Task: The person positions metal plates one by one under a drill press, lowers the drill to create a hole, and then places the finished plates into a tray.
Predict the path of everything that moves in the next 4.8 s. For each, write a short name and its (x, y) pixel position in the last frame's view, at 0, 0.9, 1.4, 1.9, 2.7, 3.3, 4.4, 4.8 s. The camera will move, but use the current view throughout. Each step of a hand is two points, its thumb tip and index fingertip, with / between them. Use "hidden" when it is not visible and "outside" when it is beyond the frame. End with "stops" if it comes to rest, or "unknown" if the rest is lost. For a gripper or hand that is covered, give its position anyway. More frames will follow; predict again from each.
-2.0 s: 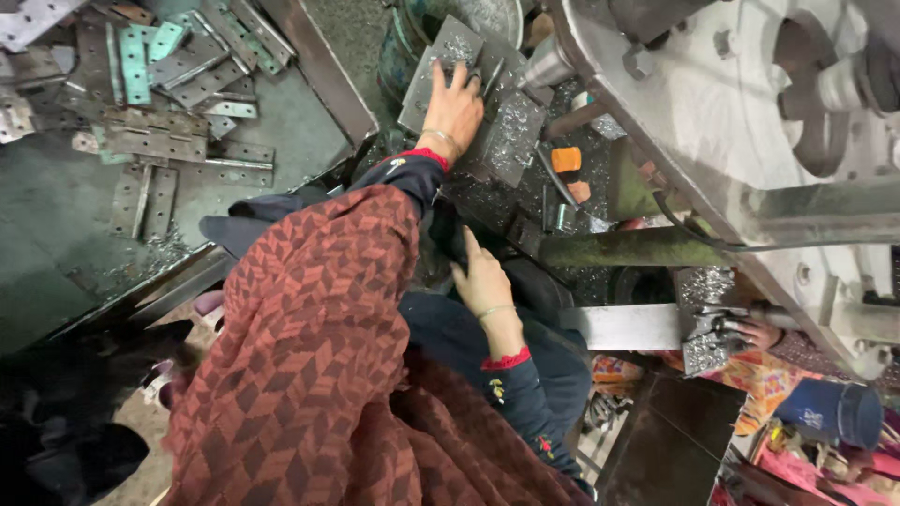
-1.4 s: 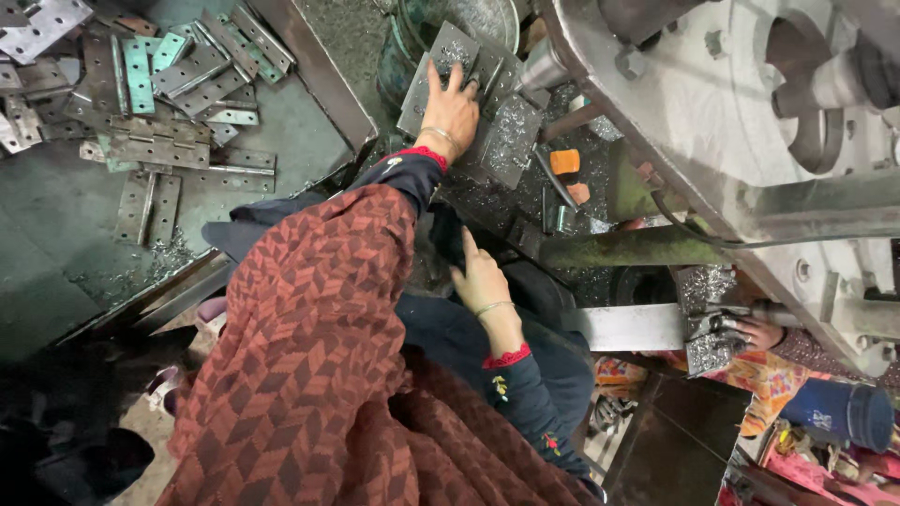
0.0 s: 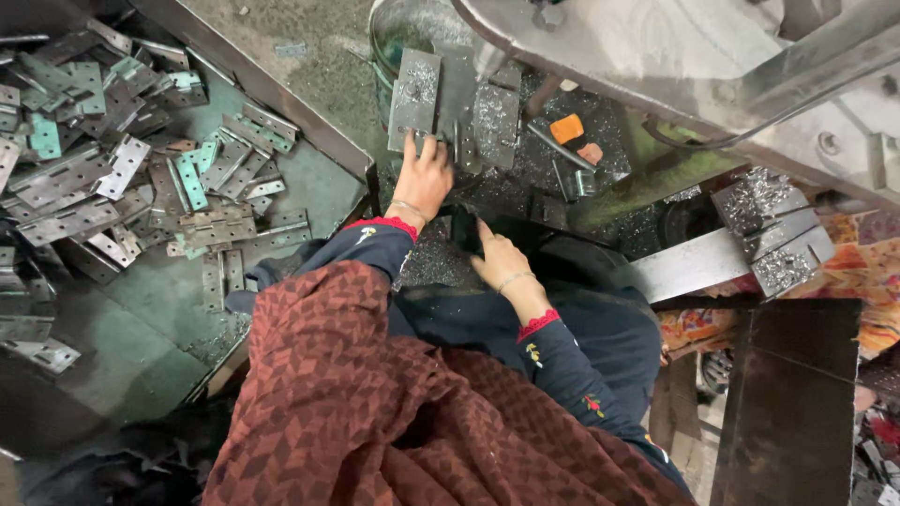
steel hinge with holes: (456, 143) (464, 146) (461, 132) (458, 128) (465, 113) (468, 98) (482, 70) (471, 70)
left hand: (445, 173)/(440, 162) (444, 152)/(440, 136) (450, 158)/(446, 143) (456, 146)/(445, 138) (453, 136)/(447, 129) (451, 118)/(446, 110) (436, 107)/(431, 98) (237, 243)/(231, 237)
right hand: (475, 262)/(483, 218) (469, 187)/(467, 155) (474, 239)/(479, 201) (475, 266)/(479, 218) (477, 255)/(480, 210) (471, 261)/(475, 217) (475, 247)/(483, 210) (469, 245)/(476, 210)

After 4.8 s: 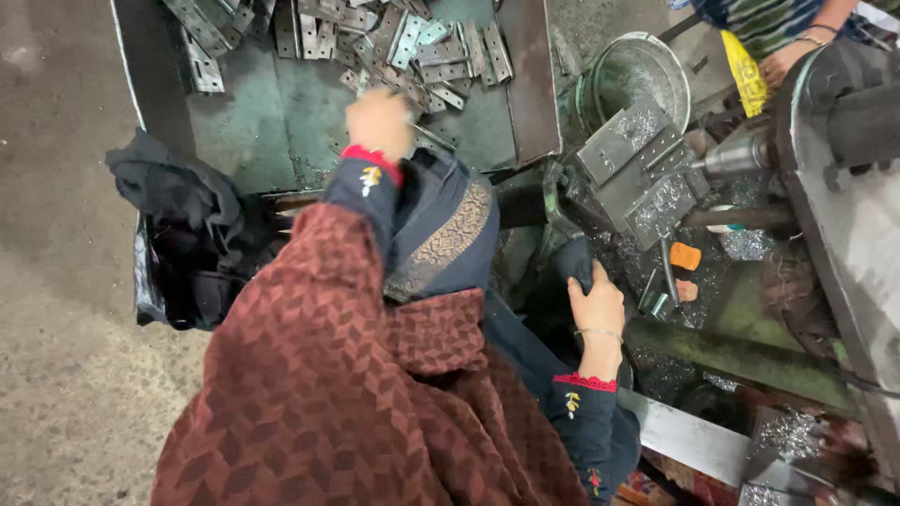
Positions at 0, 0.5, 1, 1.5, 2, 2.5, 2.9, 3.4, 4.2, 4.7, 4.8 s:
steel hinge with holes: hidden hidden (311, 27) (623, 147) (631, 183) (643, 167) (645, 169) (647, 169) (652, 170) (657, 165) (663, 159)
left hand: (399, 120)/(398, 111) (356, 145)/(337, 114) (350, 81)/(330, 49) (630, 149)/(629, 119) (616, 203)/(615, 190) (625, 200)/(622, 185) (632, 205)/(626, 193) (626, 202)/(622, 192) (624, 203)/(622, 193) (635, 194)/(633, 186) (641, 189)/(640, 182)
right hand: (570, 278)/(596, 257) (571, 276)/(597, 255) (579, 276)/(605, 255) (577, 279)/(604, 257) (574, 281)/(604, 257) (553, 289)/(592, 259) (550, 297)/(588, 264) (572, 286)/(604, 258) (561, 292)/(596, 266) (569, 292)/(603, 267) (560, 290)/(596, 266)

